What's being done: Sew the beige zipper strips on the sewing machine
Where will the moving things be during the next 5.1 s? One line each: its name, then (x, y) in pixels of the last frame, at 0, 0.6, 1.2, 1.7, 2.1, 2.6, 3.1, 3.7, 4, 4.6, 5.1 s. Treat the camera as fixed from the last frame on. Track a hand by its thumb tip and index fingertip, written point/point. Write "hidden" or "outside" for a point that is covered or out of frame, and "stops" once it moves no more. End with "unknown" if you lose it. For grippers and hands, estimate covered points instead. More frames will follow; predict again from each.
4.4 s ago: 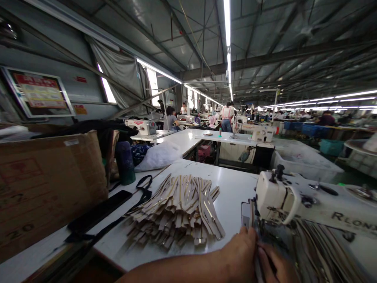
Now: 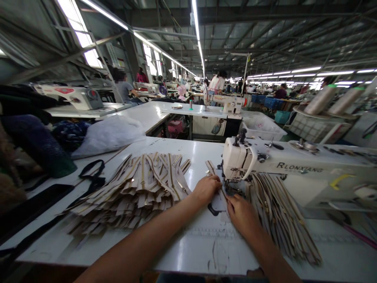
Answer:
beige zipper strip with gold teeth: (222, 191) (225, 190) (226, 189) (226, 188) (226, 189) (226, 189) (226, 188) (227, 189) (226, 189) (215, 191) (222, 204)
left hand: (220, 188)/(222, 191) (224, 184)/(225, 188) (225, 187)/(225, 189) (225, 191)/(223, 185) (226, 204)/(231, 202) (227, 204)/(231, 204) (226, 201)/(228, 197) (225, 201)/(227, 186) (224, 202)/(227, 187) (222, 217)/(223, 216) (232, 217)/(231, 219)
right hand: (231, 202)/(225, 199) (231, 200)/(226, 195) (232, 203)/(228, 199) (232, 204)/(227, 201) (234, 209)/(230, 206) (234, 212)/(230, 213) (231, 203)/(228, 199) (230, 203)/(228, 194) (229, 205)/(226, 199) (235, 200)/(230, 197) (239, 201)/(232, 197)

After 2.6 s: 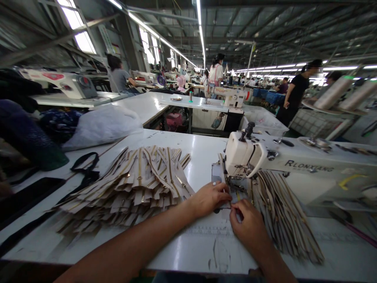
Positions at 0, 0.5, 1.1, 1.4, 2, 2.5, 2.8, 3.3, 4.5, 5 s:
beige zipper strip with gold teeth: (228, 186) (228, 184) (228, 185) (228, 186) (217, 188) (226, 203) (262, 240) (241, 239) (237, 235) (236, 233)
left hand: (229, 202)/(233, 201) (228, 198)/(229, 194) (226, 198)/(229, 183) (226, 199)/(229, 183) (223, 214)/(225, 213) (237, 217)/(236, 220) (250, 191)/(240, 189) (226, 197)/(229, 198) (229, 192)/(229, 195) (229, 190)/(230, 192)
right hand: (235, 209)/(231, 210) (233, 200)/(229, 195) (232, 199)/(229, 191) (230, 201)/(228, 196) (237, 197)/(232, 193) (242, 198)/(234, 194) (245, 196)/(237, 191) (233, 198)/(228, 195) stops

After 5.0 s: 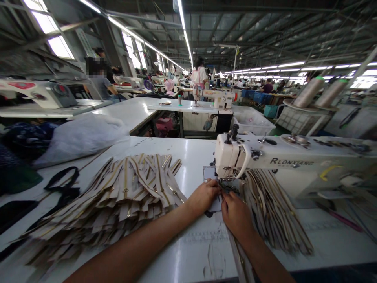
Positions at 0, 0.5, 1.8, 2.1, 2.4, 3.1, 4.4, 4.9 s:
beige zipper strip with gold teeth: (231, 236) (232, 237) (230, 235) (226, 222) (223, 214) (217, 214) hidden hidden
beige zipper strip with gold teeth: hidden hidden hidden hidden hidden hidden (244, 195) (227, 194)
left hand: (221, 193)/(223, 195) (221, 194)/(223, 192) (220, 199)/(223, 200) (219, 199)/(223, 199) (219, 197)/(222, 197) (215, 205)/(218, 201) (223, 211)/(223, 207) unknown
right hand: (226, 199)/(221, 194) (226, 198)/(221, 192) (229, 202)/(221, 203) (225, 196)/(220, 194) (224, 196)/(220, 193) (221, 199)/(215, 195) (249, 198)/(246, 202) unknown

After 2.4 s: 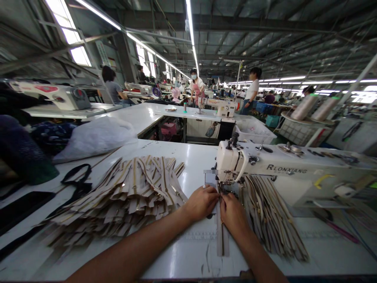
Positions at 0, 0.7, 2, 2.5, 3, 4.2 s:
beige zipper strip with gold teeth: hidden hidden (243, 200) (227, 197) (209, 194) (200, 195)
left hand: (218, 200)/(222, 200) (215, 207)/(218, 204) (222, 212)/(223, 209) unknown
right hand: (224, 199)/(220, 196) (221, 201)/(215, 199) (247, 203)/(245, 206) unknown

